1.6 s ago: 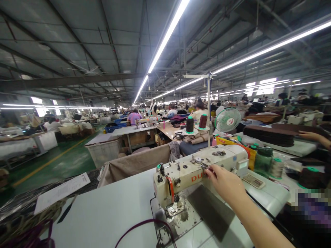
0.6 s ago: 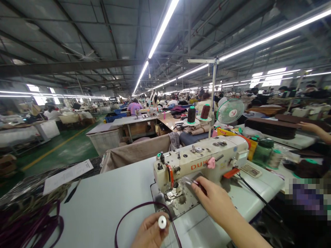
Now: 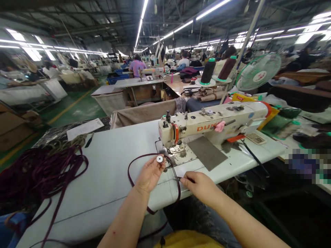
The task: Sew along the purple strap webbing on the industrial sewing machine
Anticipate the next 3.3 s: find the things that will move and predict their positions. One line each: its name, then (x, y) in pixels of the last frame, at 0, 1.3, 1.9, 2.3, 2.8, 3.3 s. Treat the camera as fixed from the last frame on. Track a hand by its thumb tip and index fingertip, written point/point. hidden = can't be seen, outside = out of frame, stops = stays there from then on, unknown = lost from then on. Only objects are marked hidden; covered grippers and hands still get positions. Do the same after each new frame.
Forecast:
pink thread snips: (180, 178) (177, 182) (177, 210) (196, 193) (203, 207) (199, 209)
small silver bobbin: (160, 159) (157, 157) (158, 156) (177, 182) hidden hidden
metal bobbin case: hidden hidden hidden hidden (191, 194) (185, 197)
left hand: (158, 159)/(161, 155) (155, 158)/(158, 154) (157, 156)/(159, 154) (175, 183)/(176, 177) (190, 190)/(193, 189) (186, 192)/(185, 191)
right hand: (182, 177)/(186, 186) (178, 183)/(183, 187) (175, 216)/(177, 227) (191, 194)/(184, 191) (196, 192)/(185, 186) (189, 196)/(179, 191)

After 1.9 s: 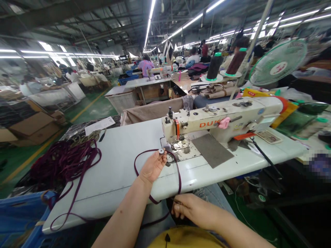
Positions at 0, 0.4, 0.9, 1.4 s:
pink thread snips: (177, 202) (195, 186) (200, 199) (196, 201)
small silver bobbin: (161, 151) (176, 175) hidden hidden
left hand: (160, 151)/(162, 150) (174, 175)/(176, 171) (189, 183)/(192, 182) (184, 184)/(185, 184)
right hand: (175, 207)/(176, 217) (189, 186)/(183, 184) (195, 186)/(183, 179) (188, 189)/(178, 183)

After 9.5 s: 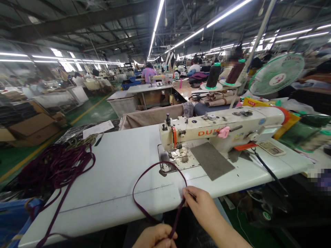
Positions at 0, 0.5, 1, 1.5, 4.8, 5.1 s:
pink thread snips: hidden (198, 200) (194, 204) (200, 207) hidden hidden
left hand: (172, 239)/(178, 239) (185, 245)/outside (178, 177)/(179, 175) (173, 163)/(168, 160) (168, 165)/(166, 171) (167, 166)/(166, 172)
right hand: (183, 188)/(186, 201) (184, 198)/(184, 203) (181, 202)/(182, 211) (191, 208)/(193, 218) unknown

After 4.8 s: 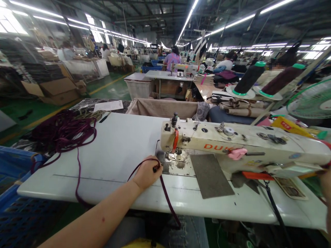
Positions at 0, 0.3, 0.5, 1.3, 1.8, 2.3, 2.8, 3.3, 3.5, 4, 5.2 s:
purple strap webbing: (155, 160) (156, 159) (156, 160) (146, 160) (137, 157) (137, 156) (136, 156) (141, 161) (145, 164) (149, 167) (147, 169)
pink thread snips: hidden hidden hidden (171, 173) (165, 162) (164, 160) (152, 178) (180, 176) (187, 180) (186, 179) (156, 182)
left hand: (161, 166)/(158, 171) (161, 166)/(158, 172) (160, 166)/(157, 172) (147, 159)/(145, 164) (137, 155)/(141, 161) (136, 154)/(142, 159) (135, 153)/(141, 157) (144, 161)/(148, 161) (150, 164)/(154, 165) (153, 167)/(155, 168) (151, 169)/(155, 169)

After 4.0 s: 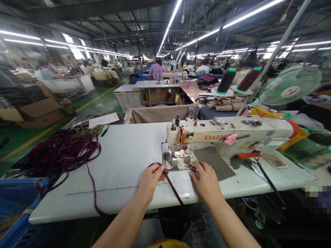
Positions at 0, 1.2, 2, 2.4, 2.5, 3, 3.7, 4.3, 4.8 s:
purple strap webbing: (161, 167) (161, 168) (161, 169) (163, 170) (163, 170) (170, 177) (182, 194) (164, 170) (170, 154)
pink thread snips: (195, 170) (172, 176) (179, 176) (181, 171) (186, 167) (201, 168) stops
left hand: (166, 165)/(166, 166) (165, 166)/(167, 167) (165, 166)/(167, 169) (168, 168)/(169, 171) (167, 168)/(167, 170) (174, 172)/(173, 173) (180, 189)/(188, 178) (157, 159)/(156, 161) (168, 152)/(168, 151)
right hand: (192, 170)/(192, 163) (171, 177)/(175, 185) (175, 175)/(176, 181) (177, 172)/(177, 173) (185, 168)/(185, 167) (176, 197)/(168, 191) (204, 186)/(195, 190) (177, 184)/(171, 182) (177, 171)/(171, 166)

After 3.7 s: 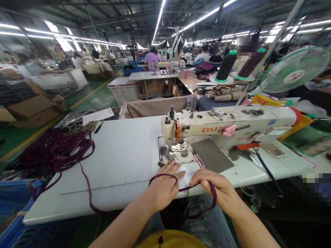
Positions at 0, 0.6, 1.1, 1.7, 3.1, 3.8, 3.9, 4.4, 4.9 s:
purple strap webbing: (178, 189) (161, 165) (166, 148) (170, 150) (171, 152) stops
left hand: (177, 184)/(185, 172) (153, 154)/(153, 155) (165, 146)/(165, 145) (170, 141)/(170, 142) (163, 141)/(160, 132) (161, 142)/(160, 132) (161, 141)/(159, 132) (158, 138)/(154, 132) (153, 144)/(151, 142)
right hand: (201, 182)/(191, 186) (174, 180)/(167, 177) (174, 166)/(168, 161) (175, 165)/(169, 158) (174, 166)/(170, 159) (175, 166)/(170, 159) (175, 166)/(170, 159) (175, 165)/(171, 160) (175, 166)/(171, 161)

